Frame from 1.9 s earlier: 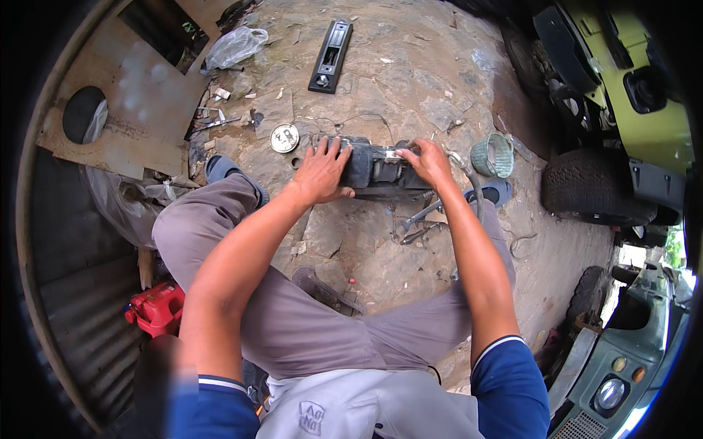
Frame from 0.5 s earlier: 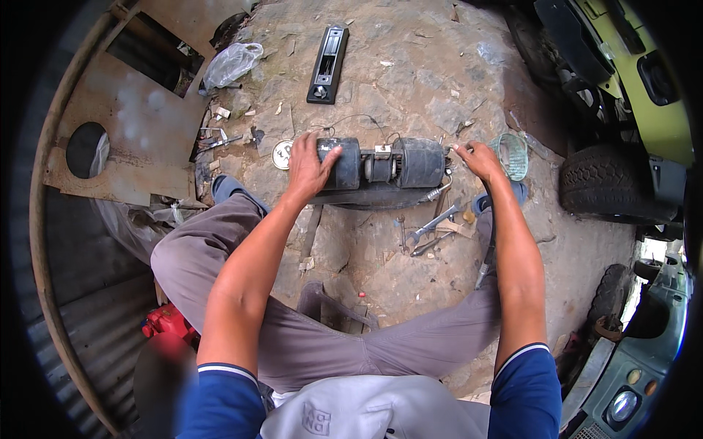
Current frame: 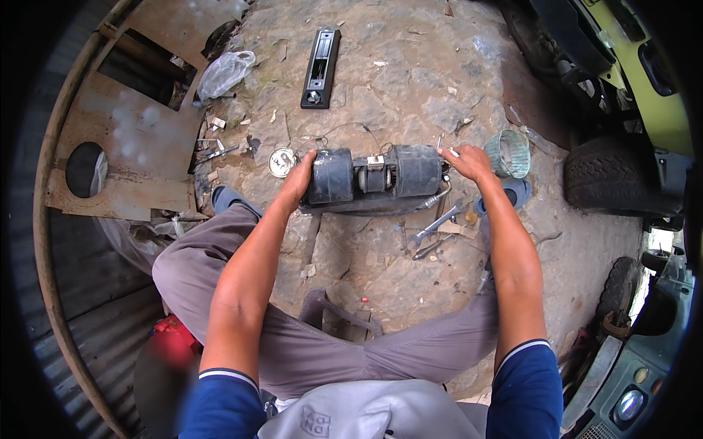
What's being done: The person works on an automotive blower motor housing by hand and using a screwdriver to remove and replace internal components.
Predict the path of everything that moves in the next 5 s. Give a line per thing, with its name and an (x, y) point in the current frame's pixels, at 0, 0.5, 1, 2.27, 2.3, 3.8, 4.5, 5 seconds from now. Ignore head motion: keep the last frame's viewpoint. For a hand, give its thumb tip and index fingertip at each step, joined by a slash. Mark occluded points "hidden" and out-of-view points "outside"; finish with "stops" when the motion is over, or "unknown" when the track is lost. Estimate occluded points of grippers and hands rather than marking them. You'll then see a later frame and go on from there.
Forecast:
black blower motor housing with hoses: (373, 179) (371, 164) (372, 164) (368, 155) (364, 155) (364, 159) (366, 166) (371, 161)
left hand: (312, 150)/(315, 163) (312, 125)/(318, 135) (311, 121)/(317, 133) (309, 107)/(310, 117) (311, 107)/(311, 117) (291, 141)/(297, 152) (303, 176)/(318, 190) (301, 164)/(314, 184)
right hand: (440, 150)/(457, 160) (437, 132)/(456, 138) (437, 130)/(456, 135) (415, 215)/(419, 221) (418, 216)/(422, 223) (380, 124)/(390, 113) (380, 137)/(392, 124) (377, 133)/(390, 119)

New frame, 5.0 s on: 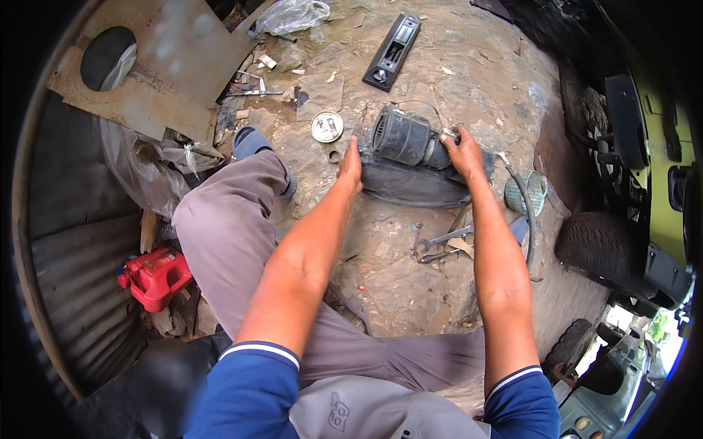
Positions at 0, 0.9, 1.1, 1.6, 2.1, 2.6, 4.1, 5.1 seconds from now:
black blower motor housing with hoses: (421, 159) (420, 168) (434, 162) (436, 168) (444, 162) (446, 154) (444, 152) (431, 170)
left hand: (350, 136)/(349, 159) (356, 142)/(358, 157) (373, 135)/(370, 144) (396, 129)/(364, 119) (429, 124)/(391, 117) (433, 101)/(394, 98) (433, 94)/(388, 89) (409, 140)/(386, 128)
right hand: (441, 136)/(453, 128) (449, 162)/(459, 155) (462, 161)/(471, 156) (452, 164)/(465, 156) (507, 234)/(517, 235) (509, 218)/(508, 226) (510, 212)/(505, 223) (477, 253)/(482, 258)

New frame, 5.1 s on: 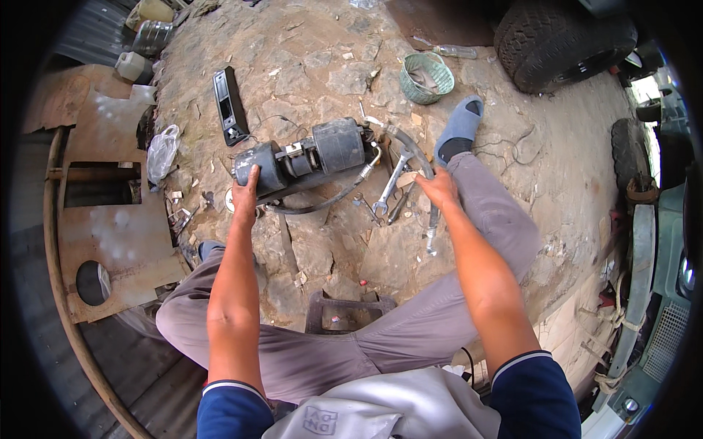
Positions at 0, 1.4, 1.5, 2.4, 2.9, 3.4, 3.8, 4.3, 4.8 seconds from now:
black blower motor housing with hoses: (299, 162) (303, 160) (302, 162) (306, 157) (301, 161) (307, 165) (309, 188) (311, 195) (310, 198)
dark-handled screwdriver: (398, 207) (398, 207) (398, 207) (412, 206) (373, 229) (399, 159) (397, 152) (379, 163) (376, 161)
left hand: (257, 165)/(251, 169) (261, 182)/(248, 180) (259, 185)/(247, 184) (266, 180)/(252, 178) (270, 172)/(256, 174) (264, 164)/(261, 178) (267, 205)/(268, 209) (266, 222)/(265, 237) (270, 229)/(272, 240)
right hand: (418, 175)/(433, 172) (374, 222)/(377, 217) (372, 225)/(374, 220) (406, 209)/(407, 213) (383, 217)/(382, 219) (398, 169)/(407, 172) (398, 160)/(406, 159) (394, 189)/(399, 187) (395, 190)/(403, 194)

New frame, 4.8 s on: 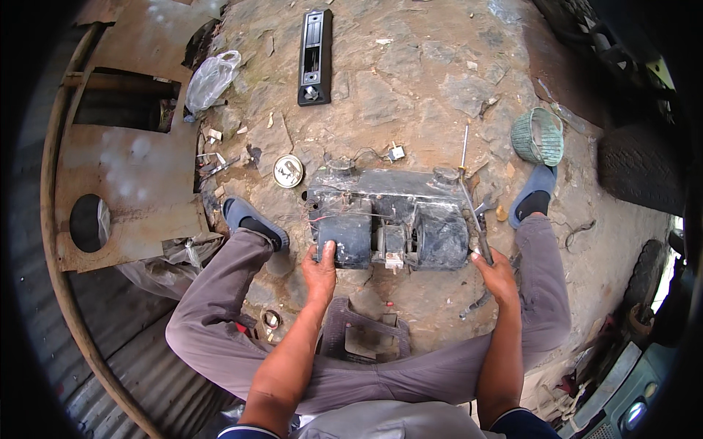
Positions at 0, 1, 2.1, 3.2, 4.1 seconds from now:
black blower motor housing with hoses: (389, 222) (389, 222) (391, 219) (395, 210) (396, 202)
dark-handled screwdriver: (478, 225) (475, 228) (487, 217) (501, 205) (512, 192)
left hand: (332, 241)/(325, 245) (328, 245)/(322, 249) (324, 226)/(313, 231) (318, 219)/(323, 225) (330, 215)/(333, 219)
right hand: (476, 255)/(479, 258) (474, 256)/(479, 264) (477, 237)/(480, 243) (493, 216)/(494, 225) (504, 201)/(506, 210)

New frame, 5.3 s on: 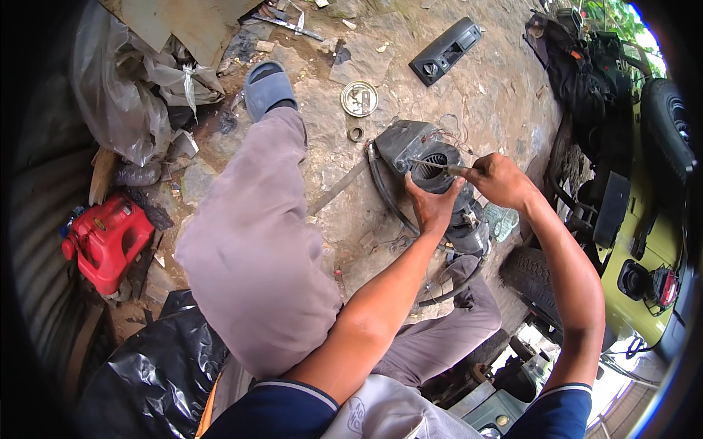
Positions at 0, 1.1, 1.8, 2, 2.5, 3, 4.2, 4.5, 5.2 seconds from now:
black blower motor housing with hoses: (434, 176) (434, 177) (433, 173) (434, 174) (435, 174) (434, 172) (431, 170) (433, 167) (450, 194)
dark-handled screwdriver: (456, 170) (458, 170) (459, 167) (456, 167) (463, 170) (462, 169) (456, 165) (456, 159) (462, 261)
left hand: (459, 182)/(405, 173) (461, 182)/(406, 172) (465, 182)/(411, 171) (464, 183)/(410, 171) (466, 185)/(414, 171) (465, 183)/(413, 173) (463, 183)/(412, 170) (462, 179)/(410, 168) (453, 160)/(402, 152)
right hand: (463, 173)/(479, 181) (468, 167)/(471, 187) (461, 164)/(467, 182) (467, 170)/(468, 183) (469, 165)/(471, 182) (469, 167)/(465, 178) (466, 170)/(461, 167) (465, 168)/(458, 156) (471, 286)/(463, 277)

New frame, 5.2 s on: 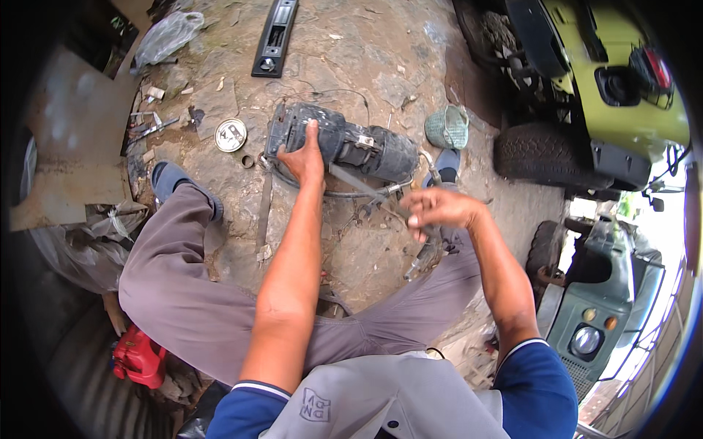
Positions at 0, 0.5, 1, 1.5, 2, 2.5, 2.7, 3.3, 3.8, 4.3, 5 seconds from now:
black blower motor housing with hoses: (346, 148) (344, 147) (340, 144) (339, 142) (340, 144) (336, 148) (334, 147) (330, 149) (340, 150) (328, 141) (318, 142)
dark-handled screwdriver: (384, 202) (334, 219) (335, 234) (332, 235) (333, 236) (354, 227) (361, 212) hidden hidden (323, 232) hidden
yellow-handled screwdriver: hidden (404, 138) (404, 138) (404, 138) (404, 138) (404, 138) (404, 138) (404, 138) (392, 199) (362, 125) (278, 118)
left hand: (315, 122)/(283, 147) (298, 123)/(282, 131) (299, 120)/(283, 128) (294, 118)/(277, 123) (295, 119)/(278, 122) (289, 123)/(274, 128) (290, 122)/(272, 128) (289, 124)/(270, 131) (301, 130)/(274, 147) (326, 123)/(288, 148) (332, 124)/(289, 145)
right hand: (410, 219)/(401, 215) (348, 227)/(352, 218) (342, 236)/(339, 237) (340, 247)/(337, 241) (342, 245)/(339, 238) (364, 227)/(366, 224) (368, 225)/(369, 224) (375, 164)/(376, 168) (381, 212)/(380, 215) (402, 132)/(410, 119) (305, 106)/(318, 99)

